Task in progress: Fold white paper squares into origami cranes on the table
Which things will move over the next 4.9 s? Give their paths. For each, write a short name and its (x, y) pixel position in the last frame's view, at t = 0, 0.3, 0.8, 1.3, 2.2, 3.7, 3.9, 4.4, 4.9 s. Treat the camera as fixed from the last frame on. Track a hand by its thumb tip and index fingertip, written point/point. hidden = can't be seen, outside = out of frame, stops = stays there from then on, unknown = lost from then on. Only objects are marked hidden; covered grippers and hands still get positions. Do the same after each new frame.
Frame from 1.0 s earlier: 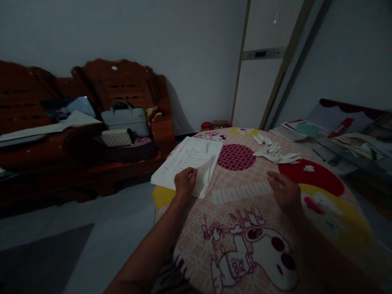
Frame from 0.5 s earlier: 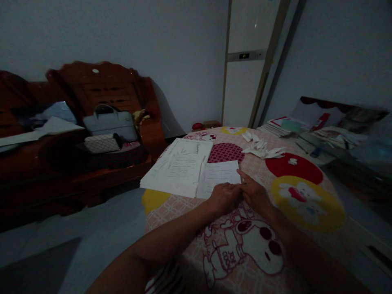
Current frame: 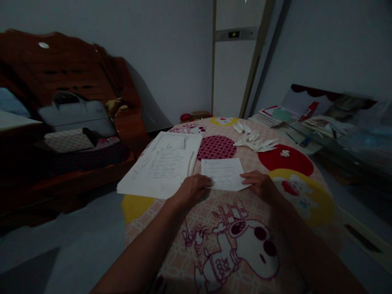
white paper square with handwriting: (223, 174) (225, 184) (224, 187) (234, 193) (232, 173) (229, 178) stops
left hand: (206, 190)/(214, 187) (212, 200)/(217, 201) (213, 206)/(218, 206) (212, 183)/(212, 170) (207, 169)/(206, 165) (211, 181)/(211, 168) (209, 182)/(211, 170) (202, 181)/(210, 176) (227, 191)/(228, 188)
right hand: (248, 184)/(241, 185) (248, 197)/(244, 197) (250, 198)/(246, 198) (253, 180)/(251, 181) (256, 171)/(255, 170) (244, 184)/(242, 172) (244, 183)/(240, 177) (244, 184)/(240, 180) (246, 184)/(247, 179)

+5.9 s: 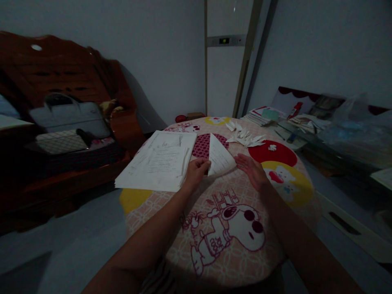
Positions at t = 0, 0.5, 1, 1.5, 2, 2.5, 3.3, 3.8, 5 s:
white paper square with handwriting: (219, 160) (217, 162) (217, 173) (219, 166) (214, 177) (215, 181) (222, 176) (223, 176) (224, 182)
left hand: (211, 162)/(211, 167) (207, 159)/(206, 163) (211, 161)/(208, 167) (216, 168)/(212, 170) (209, 161)/(205, 165) (199, 154)/(195, 161) (216, 166)/(212, 174) (216, 166)/(213, 174) (208, 181)/(212, 182)
right hand: (248, 157)/(238, 156) (234, 169)/(231, 166) (230, 176)/(228, 175) (232, 171)/(230, 170) (228, 179)/(226, 178) (232, 184)/(227, 184) (234, 162)/(231, 172) (232, 166)/(229, 172) (237, 177)/(234, 168)

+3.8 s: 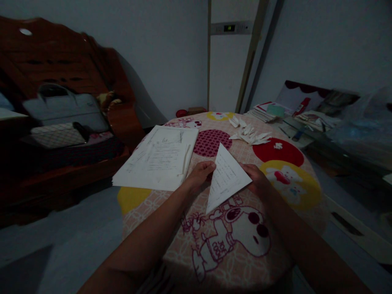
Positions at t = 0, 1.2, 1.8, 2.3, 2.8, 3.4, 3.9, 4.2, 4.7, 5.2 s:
left hand: (220, 165)/(216, 173) (211, 180)/(215, 182) (211, 188)/(222, 180) (218, 190)/(212, 195) (209, 179)/(211, 170) (208, 177)/(208, 169) (208, 176)/(207, 169) (208, 176)/(207, 168) (207, 176)/(207, 168) (210, 183)/(223, 173)
right hand: (237, 165)/(233, 172) (240, 177)/(237, 167) (231, 204)/(223, 180) (241, 190)/(251, 195) (238, 180)/(232, 172) (238, 177)/(231, 176) stops

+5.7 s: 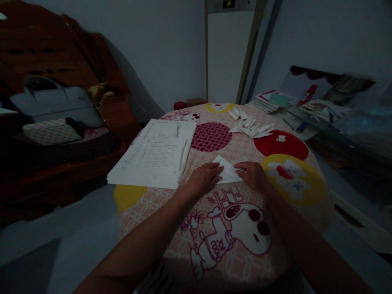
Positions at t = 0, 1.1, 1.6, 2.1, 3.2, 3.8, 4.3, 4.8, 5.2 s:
white paper square with handwriting: (226, 171) (222, 166) (228, 171) (225, 168) (218, 171) (222, 171) (222, 175) (221, 176) (227, 167)
left hand: (220, 177)/(223, 168) (220, 182)/(223, 167) (220, 181)/(222, 167) (222, 181)/(222, 166) (194, 185)/(208, 171) (210, 167)/(214, 158) (211, 170)/(214, 158) (210, 167)/(216, 158) (211, 165)/(212, 158)
right hand: (237, 171)/(233, 167) (227, 180)/(225, 182) (254, 180)/(252, 182) (230, 180)/(230, 180) (231, 179)/(230, 178) (238, 168)/(234, 162) (235, 171)/(232, 164) (233, 171)/(229, 164) (239, 164)/(238, 158)

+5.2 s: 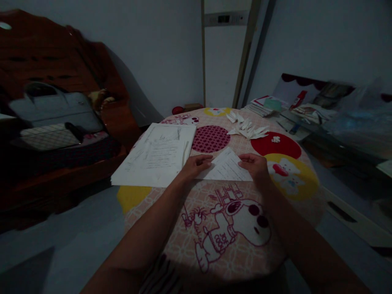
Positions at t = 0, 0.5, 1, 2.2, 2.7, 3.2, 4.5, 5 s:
white paper square with handwriting: (227, 167) (231, 154) (226, 166) (228, 171) (226, 171) (226, 170) stops
left hand: (212, 164)/(212, 158) (215, 167)/(215, 159) (209, 165)/(203, 170) (226, 192)/(226, 171) (211, 187)/(221, 177) (211, 175)/(204, 182) (206, 165)/(204, 167) (207, 164)/(203, 167)
right hand: (238, 163)/(237, 158) (247, 157)/(248, 153) (246, 161)/(248, 156) (247, 175)/(237, 176) (245, 180)/(239, 181) (245, 176)/(252, 181) (242, 168)/(244, 173) (243, 166)/(244, 170)

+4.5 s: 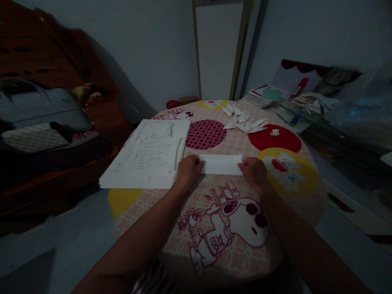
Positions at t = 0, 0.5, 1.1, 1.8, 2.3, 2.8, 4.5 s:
left hand: (202, 162)/(200, 165) (202, 161)/(199, 164) (202, 161)/(198, 164) (202, 161)/(199, 164) (202, 161)/(199, 160) (210, 165)/(214, 161) (217, 171)/(219, 160)
right hand: (239, 164)/(242, 169) (240, 162)/(242, 166) (241, 161)/(243, 167) (241, 162)/(243, 167) (241, 162)/(243, 165) (240, 162)/(244, 165) (239, 174)/(239, 176)

